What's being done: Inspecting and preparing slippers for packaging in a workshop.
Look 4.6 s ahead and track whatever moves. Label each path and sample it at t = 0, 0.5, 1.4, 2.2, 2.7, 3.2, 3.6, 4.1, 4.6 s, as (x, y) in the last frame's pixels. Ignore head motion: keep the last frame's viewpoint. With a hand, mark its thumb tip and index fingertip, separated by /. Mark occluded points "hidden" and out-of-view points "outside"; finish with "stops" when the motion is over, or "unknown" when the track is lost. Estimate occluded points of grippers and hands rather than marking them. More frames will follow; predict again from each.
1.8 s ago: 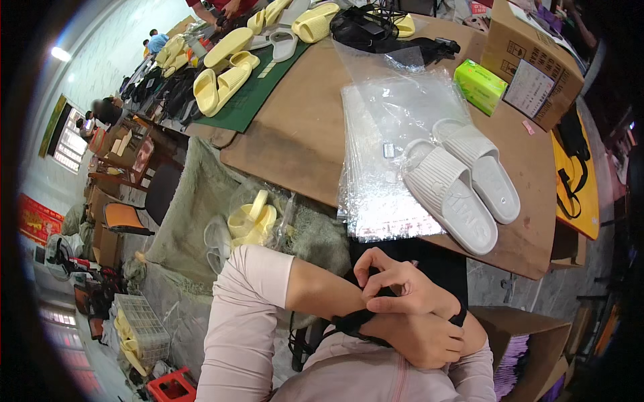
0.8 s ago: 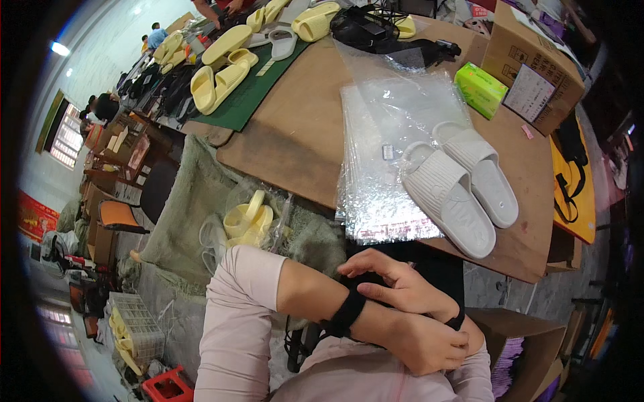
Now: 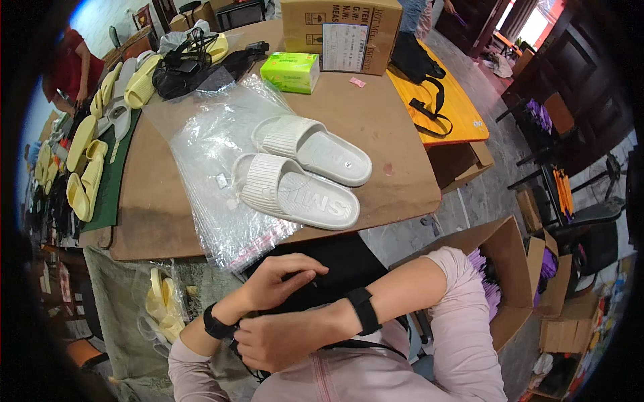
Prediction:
left hand: (314, 283)/(324, 273) (316, 329)/(334, 311) (315, 328)/(331, 319) (333, 306)/(353, 281) (298, 256)/(309, 249) (329, 251)/(361, 267) (327, 252)/(361, 275) (336, 251)/(369, 277) (199, 167)/(217, 163)
right hand: (258, 353)/(253, 347) (278, 353)/(280, 351) (277, 356)/(278, 353) (270, 367)/(267, 361) (307, 182)/(300, 208) (341, 146)/(332, 162) (298, 179)/(298, 188) (360, 144)/(357, 163) (349, 156)/(349, 171)

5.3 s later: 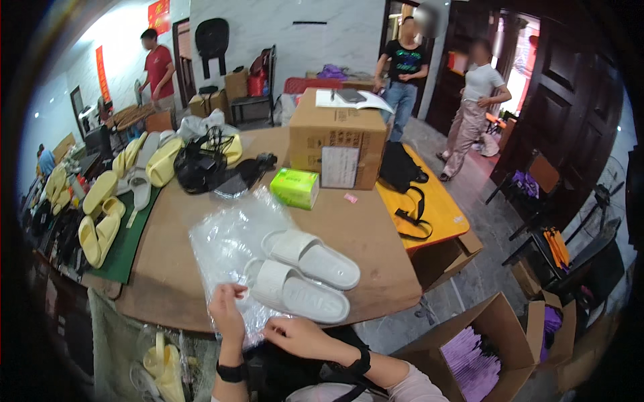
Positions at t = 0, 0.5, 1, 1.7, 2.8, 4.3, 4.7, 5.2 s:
white slide slipper: (297, 292) (287, 289) (298, 293) (301, 314) (304, 356) (304, 364) (306, 339) (291, 313)
white slide slipper: (312, 257) (312, 257) (325, 258) (314, 270) (303, 311) (307, 316) (337, 300) (327, 284)
clear plastic bag: (236, 256) (236, 256) (236, 256) (247, 250) (267, 258) (261, 261) (259, 267) (275, 267)
left hand: (228, 288)/(237, 289) (266, 321)/(256, 301) (264, 322)/(258, 299) (276, 319)/(264, 296) (285, 326)/(269, 307) (258, 297)/(258, 293) (281, 307)/(281, 299) (302, 327)/(305, 317)
right hand: (266, 332)/(271, 332) (290, 293)/(290, 286) (304, 290)/(306, 278) (328, 308)/(322, 298) (337, 352)/(326, 344) (338, 356)/(322, 345) (338, 335)/(338, 329) (322, 322)/(323, 312)

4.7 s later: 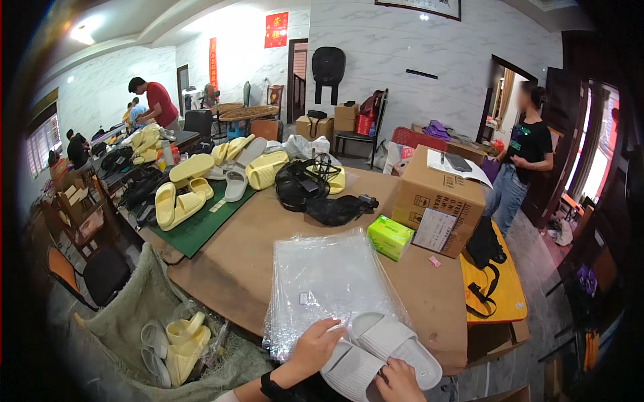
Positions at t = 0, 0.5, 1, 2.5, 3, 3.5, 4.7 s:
white slide slipper: (352, 372) (350, 346) (335, 314) (324, 317) (322, 309) (318, 311) (317, 320)
white slide slipper: (395, 347) (392, 331) (381, 304) (372, 304) (370, 299) (355, 293) (333, 302)
clear plastic bag: (342, 296) (360, 303) (358, 306) (347, 307) (344, 305) (333, 305) (325, 315)
left hand: (340, 337)/(343, 331) (351, 360)/(359, 353) (360, 371)/(369, 364) (339, 379)/(341, 377) (335, 377)/(339, 375) (332, 370)/(336, 366) (249, 375)/(227, 355)
right hand: (378, 378)/(381, 373) (370, 362)/(374, 354) (363, 355)/(364, 330) (351, 368)/(349, 358) (384, 352)/(391, 344) (378, 355)/(391, 342) (375, 351)/(380, 335)

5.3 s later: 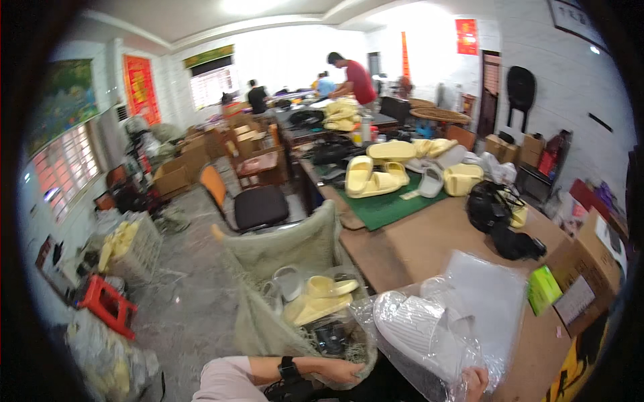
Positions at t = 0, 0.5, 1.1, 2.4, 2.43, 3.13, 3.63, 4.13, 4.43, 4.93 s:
white slide slipper: (418, 332) (314, 361) (290, 347) (292, 295) (292, 295) (285, 297) (311, 300) stops
white slide slipper: (451, 312) (385, 318) (371, 310) (317, 283) (315, 283) (308, 284) (316, 283) stops
clear plastic bag: (423, 330) (363, 338) (350, 328) (311, 287) (308, 289) (303, 291) (309, 291) stops
left hand: (358, 376)/(361, 369) (375, 392)/(377, 383) (363, 360)/(375, 355) (283, 297)/(304, 290) (282, 297)/(303, 291) (272, 294)/(296, 290) (346, 352)/(337, 352) (362, 348)/(340, 332) (354, 352)/(351, 344) (379, 353)/(379, 346)
right hand: (456, 383)/(464, 373) (426, 378)/(422, 368) (401, 378)/(394, 366) (429, 382)/(438, 368) (428, 382)/(438, 368) (422, 386)/(430, 372) (423, 386)/(433, 371) (427, 386)/(439, 373) (426, 387)/(438, 375) (435, 384)/(446, 372)

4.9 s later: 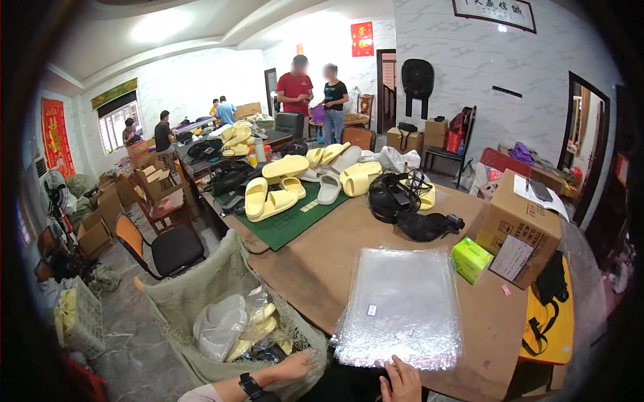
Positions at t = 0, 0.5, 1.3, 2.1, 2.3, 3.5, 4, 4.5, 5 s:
yellow slide slipper: (256, 199) (256, 199) (256, 199) (256, 199) (257, 197) (279, 212) (287, 215) (396, 255) (400, 342)
yellow slide slipper: (281, 200) (281, 200) (281, 200) (281, 200) (281, 200) (300, 225) (314, 241) (416, 262) (404, 289)
left hand: (321, 363)/(319, 356) (299, 342)/(297, 334) (271, 258)/(268, 250) (263, 235)/(257, 223) (262, 235)/(257, 223) (285, 228)/(290, 218) (278, 188)/(283, 179) (393, 247)/(411, 232) (373, 377)/(393, 380)
right hand: (385, 377)/(389, 364) (399, 373)/(407, 358) (408, 370)/(412, 358) (402, 372)/(411, 353) (400, 372)/(411, 353) (393, 367)/(404, 352) stops

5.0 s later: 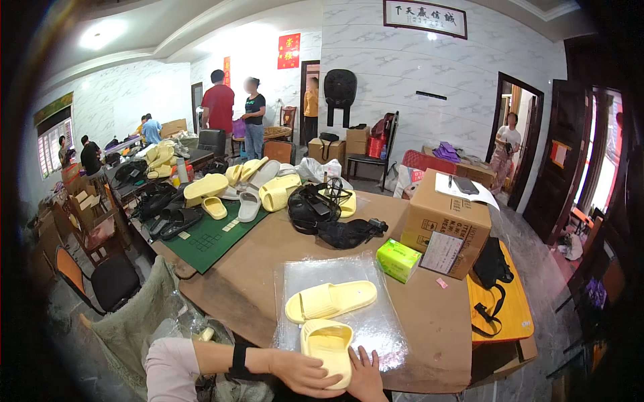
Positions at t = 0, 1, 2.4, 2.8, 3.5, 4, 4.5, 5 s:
yellow slide slipper: (327, 352) (332, 353) (336, 359) (338, 371) (336, 347) (336, 347) (340, 354) (356, 354)
yellow slide slipper: (330, 299) (330, 299) (338, 295) (354, 333) (380, 335) (380, 335) (377, 342) (396, 339)
left hand: (320, 387)/(341, 388) (337, 389)/(353, 370) (302, 305)/(297, 294) (317, 305)/(325, 298) (308, 338)/(306, 322) (319, 360)/(307, 323) (320, 370)/(313, 333) (322, 382)/(323, 357)
right hand: (339, 375)/(347, 354) (344, 376)/(352, 354) (357, 382)/(361, 365) (358, 390)/(356, 372) (352, 369)/(345, 351) (362, 363)/(357, 350) (338, 358)/(346, 349) (361, 367)/(368, 358)

